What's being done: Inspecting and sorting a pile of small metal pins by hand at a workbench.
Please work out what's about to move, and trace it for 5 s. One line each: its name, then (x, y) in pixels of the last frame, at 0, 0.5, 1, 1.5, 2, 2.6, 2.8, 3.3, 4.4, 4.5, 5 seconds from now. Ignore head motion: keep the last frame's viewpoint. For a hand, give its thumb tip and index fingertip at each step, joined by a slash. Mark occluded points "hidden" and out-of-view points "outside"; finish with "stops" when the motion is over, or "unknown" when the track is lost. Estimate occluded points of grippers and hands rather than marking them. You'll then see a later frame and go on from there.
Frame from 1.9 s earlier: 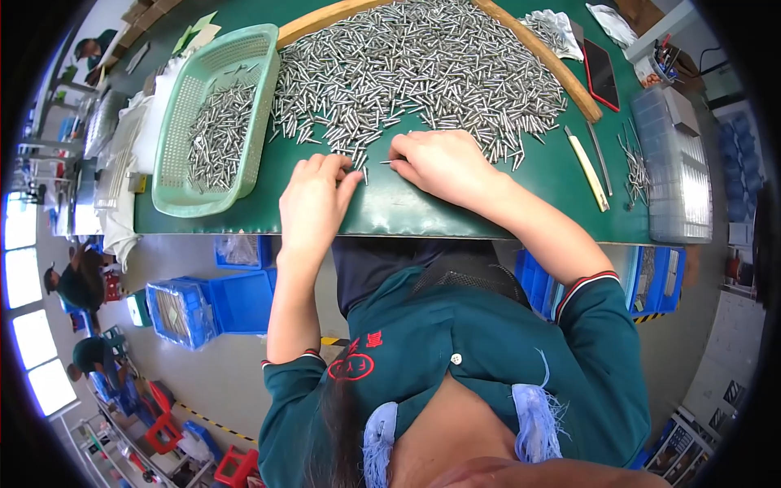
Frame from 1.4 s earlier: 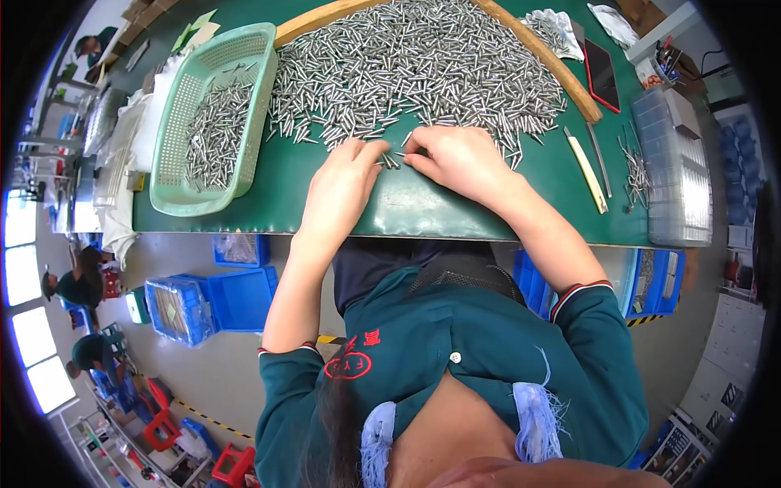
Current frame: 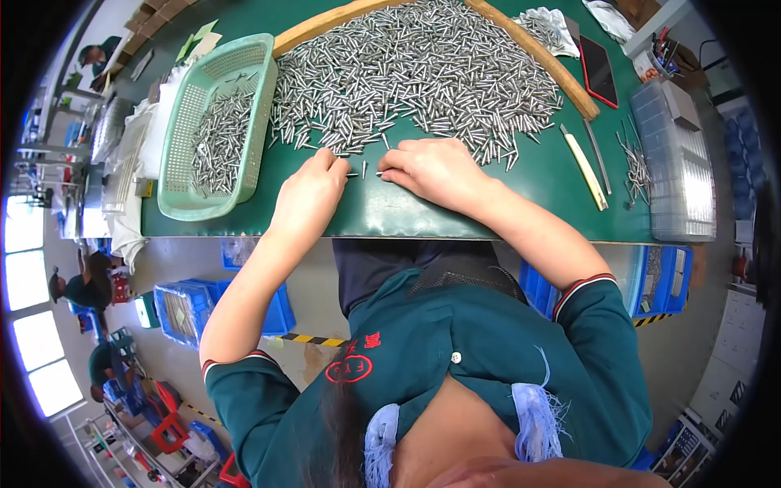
handful of small metal pins: hidden hidden hidden hidden hidden hidden (425, 173) (423, 166) (449, 127) (449, 127) (439, 140)
few small metal pins: (353, 174) (362, 168) (365, 154) (373, 152) (382, 161) (388, 157) (396, 151) hidden hidden hidden hidden
left hand: (341, 182)/(342, 169) (349, 175)/(352, 163) (363, 163)/(365, 151) (374, 159)/(374, 145) (378, 169)/(381, 154) (392, 163)/(391, 141) (403, 166)/(393, 137) (413, 169)/(398, 134) (379, 154)/(373, 142) (379, 155)/(372, 144) (379, 163)/(373, 156)
right hand: (389, 179)/(394, 169) (399, 131)/(397, 137) (395, 148)/(388, 144) (394, 158)/(388, 153) (396, 169)/(401, 164) (394, 145)/(392, 165) (401, 130)/(393, 159) (406, 127)/(397, 150) (442, 83)/(420, 102) (441, 84)/(419, 103) (419, 104)/(400, 121)

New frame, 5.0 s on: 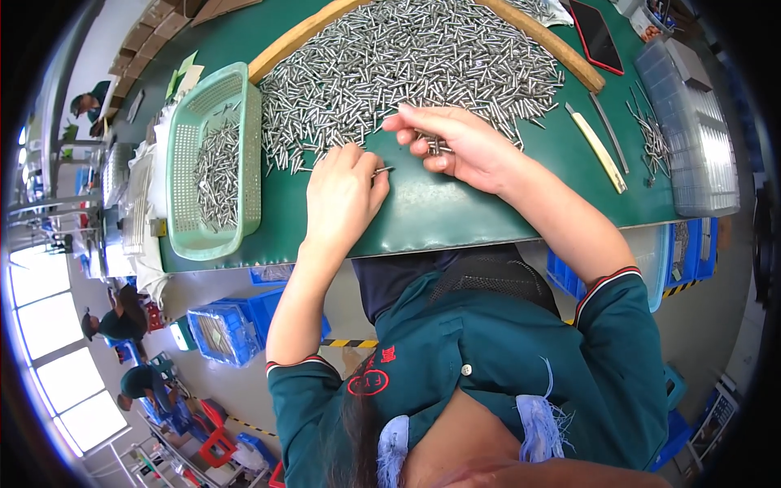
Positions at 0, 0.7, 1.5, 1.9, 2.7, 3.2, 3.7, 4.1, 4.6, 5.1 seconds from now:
handful of small metal pins: (434, 144) (423, 168) (427, 173) (422, 158) (441, 144) (437, 145) (433, 150) (414, 158) stops
few small metal pins: (383, 170) (377, 161) (392, 156) hidden hidden hidden hidden hidden hidden hidden
few small metal pins: hidden hidden hidden hidden (381, 171) (364, 174) (360, 191) (370, 167) (374, 173) (378, 175)
left hand: (379, 174)/(371, 168) (374, 168)/(373, 155) (403, 179)/(385, 142) (372, 173)/(354, 141) (375, 180)/(375, 165) (369, 185)/(355, 175) (354, 200)/(347, 193) (369, 174)/(361, 164) (370, 180)/(367, 171) (380, 183)/(369, 169)
right hand: (406, 109)/(390, 130) (387, 162)/(389, 173) (395, 136)/(396, 160) (406, 125)/(394, 140) (413, 99)/(394, 125) (404, 111)/(391, 135) (399, 122)/(386, 142) (383, 167)/(377, 168) (383, 176)/(379, 177) (384, 163)/(384, 173)

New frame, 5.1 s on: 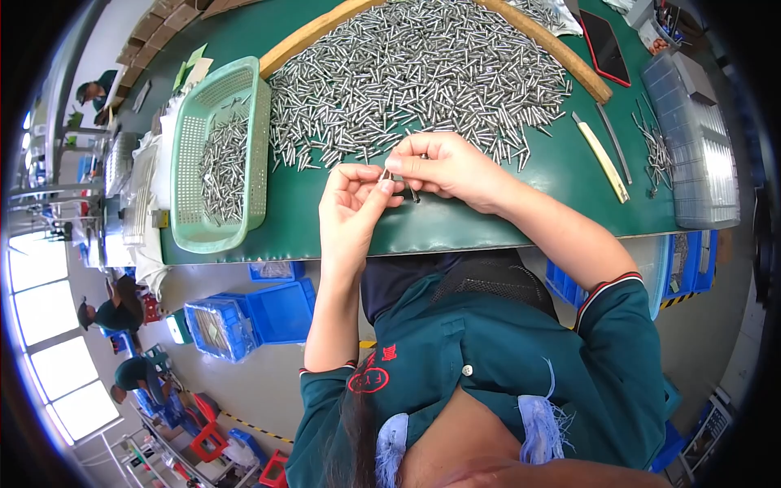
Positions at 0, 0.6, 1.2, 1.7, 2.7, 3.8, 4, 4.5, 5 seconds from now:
handful of small metal pins: (422, 159) (447, 142) hidden hidden (438, 180) (425, 156) (434, 184) (431, 173) (447, 146)
small metal pin: (415, 195) (415, 195) (418, 192) (419, 191) (389, 161) hidden hidden hidden hidden
few small metal pins: hidden hidden (387, 162) (381, 171) (364, 162) (390, 169) (395, 171) hidden hidden
left hand: (387, 183)/(376, 168) (387, 167)/(377, 147) (380, 172)/(382, 157) (378, 185)/(374, 163) (362, 174)/(363, 156) (392, 176)/(393, 154) (408, 185)/(400, 148) (410, 179)/(399, 148) (362, 165)/(352, 152)
right hand: (393, 163)/(392, 173) (422, 99)/(427, 136) (405, 201)/(427, 185) (423, 200)/(434, 183) (398, 157)/(396, 169) (394, 167)/(398, 173) (398, 149)/(407, 174) (406, 139)/(406, 161) (433, 92)/(446, 126)

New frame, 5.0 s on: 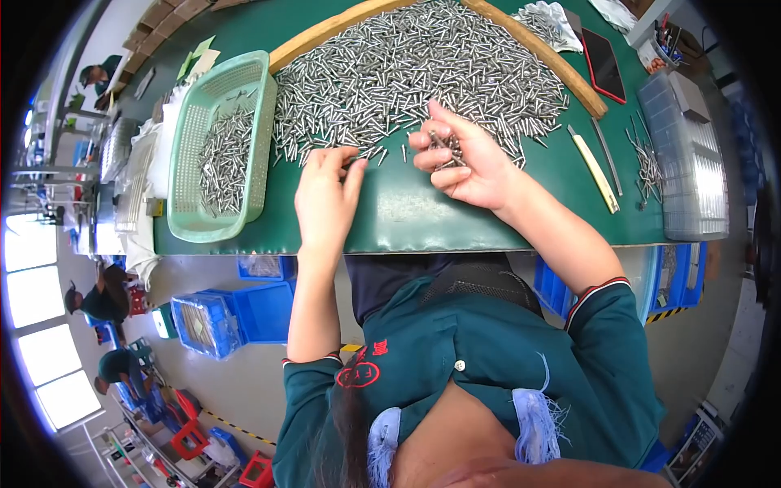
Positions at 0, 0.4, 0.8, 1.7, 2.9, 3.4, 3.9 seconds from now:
handful of small metal pins: (447, 150) (451, 147) (452, 151) hidden (433, 179) (430, 193) hidden
few small metal pins: hidden (387, 166) (382, 177) (376, 186) (347, 198) (383, 176) hidden
left hand: (362, 164)/(353, 151) (387, 173)/(388, 161) (393, 182)/(386, 161) (377, 197)/(370, 181) (360, 199)/(355, 193) (382, 183)/(380, 174) (396, 190)/(380, 154)
right hand: (436, 98)/(447, 131) (438, 99)/(425, 119) (445, 95)/(445, 127) unknown

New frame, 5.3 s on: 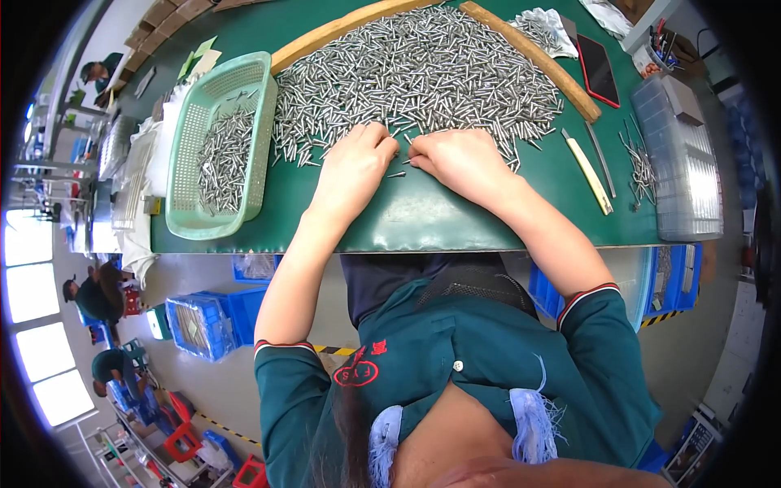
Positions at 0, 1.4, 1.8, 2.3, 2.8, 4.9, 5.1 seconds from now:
handful of small metal pins: hidden (433, 157) (432, 159) (429, 169) (428, 168) (240, 119) hidden
left hand: (388, 157)/(391, 149) (386, 161)/(391, 151) (385, 161)/(390, 150) (387, 163)/(390, 150) (410, 172)/(400, 141) (344, 260)/(338, 245) (364, 275)/(356, 263)
right hand: (419, 162)/(422, 157) (399, 162)/(398, 164) (399, 164)/(395, 166) (400, 170)/(400, 177) (405, 139)/(400, 171) (205, 79)/(235, 87) (317, 185)/(336, 194)

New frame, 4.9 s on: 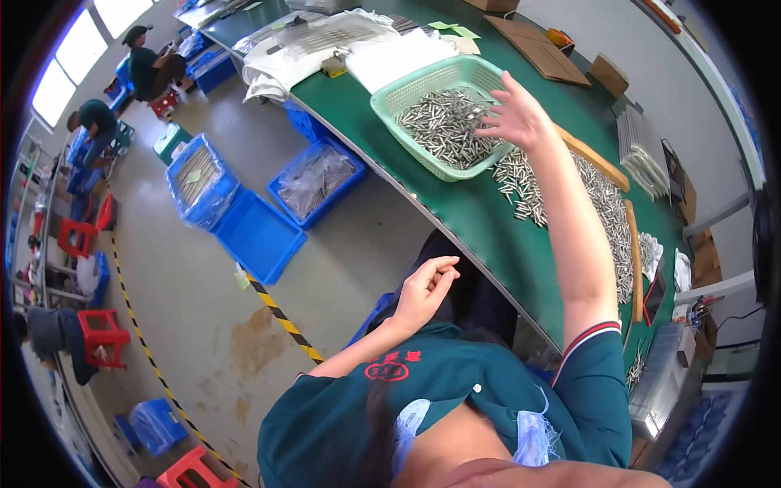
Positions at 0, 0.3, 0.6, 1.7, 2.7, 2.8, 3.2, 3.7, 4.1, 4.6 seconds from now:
left hand: (448, 273)/(453, 260) (432, 295)/(431, 282) (457, 342)/(449, 336) (430, 339)/(433, 347) (349, 445)/(357, 444) (344, 443)/(351, 444) (350, 414)/(356, 414) (350, 391)/(353, 395) (455, 333)/(447, 328) (465, 328)/(446, 330)
right hand: (504, 74)/(492, 95) (571, 231)/(538, 237) unknown

